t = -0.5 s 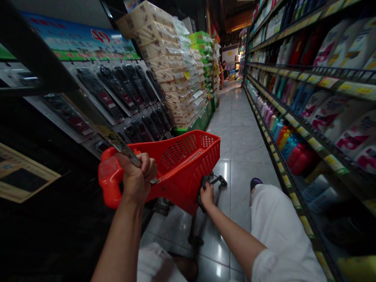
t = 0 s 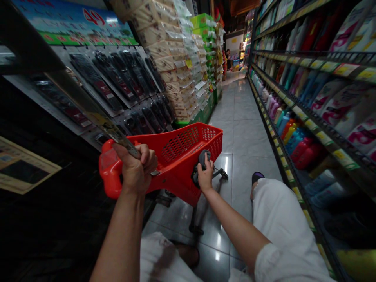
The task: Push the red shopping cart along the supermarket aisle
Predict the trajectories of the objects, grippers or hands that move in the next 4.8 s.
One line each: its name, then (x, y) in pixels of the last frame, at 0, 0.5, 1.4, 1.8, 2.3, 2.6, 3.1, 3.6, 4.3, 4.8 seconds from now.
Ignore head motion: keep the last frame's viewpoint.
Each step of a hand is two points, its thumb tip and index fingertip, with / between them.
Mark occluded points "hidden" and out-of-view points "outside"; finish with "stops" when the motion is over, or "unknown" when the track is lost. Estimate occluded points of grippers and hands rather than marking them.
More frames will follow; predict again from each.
red shopping cart: (174, 163) (173, 163) (172, 165) (169, 167) (172, 165) (169, 167) stops
dark gray cleaning cloth: (201, 164) (198, 181) (168, 171) (190, 159) (217, 148) (207, 154) (177, 176) (207, 160) (192, 175) (179, 182)
left hand: (114, 141)/(142, 165) (113, 140)/(143, 164) (111, 143)/(142, 164) (110, 143)/(139, 167) (110, 144)/(139, 169) (108, 145)/(138, 169) (104, 146)/(136, 169) (106, 144)/(138, 169) (108, 144)/(139, 167) (108, 142)/(138, 166)
right hand: (200, 165)/(205, 155) (198, 170)/(196, 168) (173, 181)/(163, 165) (196, 168)/(185, 156) (216, 149)/(215, 143) (207, 160)/(203, 154) (176, 186)/(171, 177) (207, 161)/(207, 151) (191, 171)/(191, 173) (182, 190)/(173, 180)

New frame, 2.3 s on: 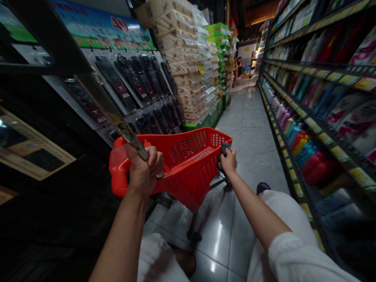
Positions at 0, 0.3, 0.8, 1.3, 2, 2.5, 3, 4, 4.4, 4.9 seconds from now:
dark gray cleaning cloth: (223, 154) (213, 159) (182, 178) (213, 165) (197, 178) (184, 184) (201, 171) (203, 176) (205, 180) (205, 184)
left hand: (127, 140)/(149, 167) (126, 142)/(149, 167) (121, 142)/(147, 167) (123, 141)/(148, 167) (125, 141)/(150, 165) (124, 139)/(149, 164) (127, 137)/(150, 163) (137, 131)/(158, 157) (142, 131)/(162, 156) (143, 132)/(161, 157)
right hand: (222, 154)/(222, 149) (213, 165)/(210, 158) (181, 188)/(177, 178) (213, 166)/(213, 156) (196, 174)/(196, 176) (186, 192)/(178, 181) (207, 176)/(198, 169) (200, 171)/(205, 166) (204, 177)/(205, 176) (204, 180)/(208, 172)

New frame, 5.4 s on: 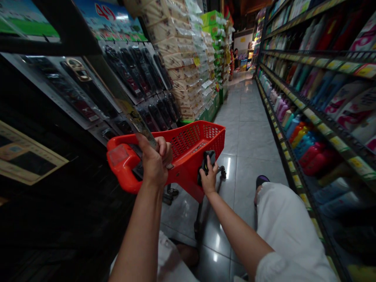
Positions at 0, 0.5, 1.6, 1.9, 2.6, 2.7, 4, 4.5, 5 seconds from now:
dark gray cleaning cloth: (206, 164) (208, 164) (211, 157) (212, 172) (203, 174) (202, 174) hidden (208, 190) (193, 195)
left hand: (136, 129)/(160, 156) (136, 130)/(161, 156) (138, 129)/(163, 155) (141, 127)/(164, 153) (143, 125)/(166, 150) (143, 124)/(167, 150) (141, 125)/(165, 152) (140, 125)/(164, 152) (139, 124)/(162, 149)
right hand: (202, 169)/(207, 156) (209, 167)/(210, 157) (211, 160)/(214, 150) (213, 169)/(213, 162) (205, 173)/(206, 165) (202, 177)/(203, 168) unknown

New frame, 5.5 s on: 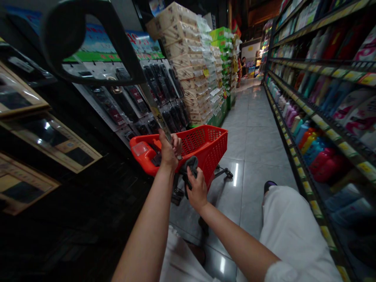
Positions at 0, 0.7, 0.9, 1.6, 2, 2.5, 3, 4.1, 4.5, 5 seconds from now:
dark gray cleaning cloth: (190, 170) (191, 171) (191, 172) (199, 185) (195, 185) (214, 188) (212, 193) (201, 170) (217, 161) (204, 156)
left hand: (159, 127)/(174, 147) (164, 133)/(178, 147) (172, 153)/(169, 167) (170, 160)/(168, 164) (169, 158)/(168, 161) (172, 161)/(171, 164) (175, 161)/(173, 166) stops
right hand: (190, 183)/(187, 167) (191, 185)/(187, 169) (192, 186)/(187, 171) (197, 193)/(196, 179) (193, 194)/(194, 180) (213, 182)/(212, 177) (210, 190)/(209, 185) (204, 181)/(199, 169) (217, 169)/(214, 157) (205, 163)/(200, 152)

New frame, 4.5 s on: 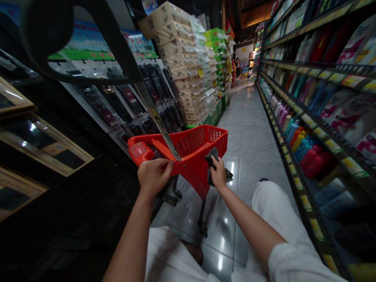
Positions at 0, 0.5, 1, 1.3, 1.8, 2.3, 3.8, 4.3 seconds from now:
red shopping cart: (187, 157) (187, 157) (187, 158) (183, 162) (177, 166) (178, 168) (176, 165) (174, 163)
dark gray cleaning cloth: (212, 161) (199, 156) (182, 151) (166, 139) (157, 135) (113, 38) (132, 85) (172, 145)
left hand: (172, 161)/(171, 166) (171, 161)/(171, 167) (167, 162)/(169, 164) (165, 164)/(167, 154) (162, 164)/(164, 149) (163, 165)/(165, 148) (165, 163)/(167, 148) (166, 162)/(169, 169)
right hand: (213, 168)/(209, 156) (201, 162)/(195, 152) (186, 164)/(176, 151) (174, 150)/(161, 136) (167, 139)/(149, 126) (133, 69)/(97, 21) (151, 108)/(120, 86) (179, 150)/(164, 142)

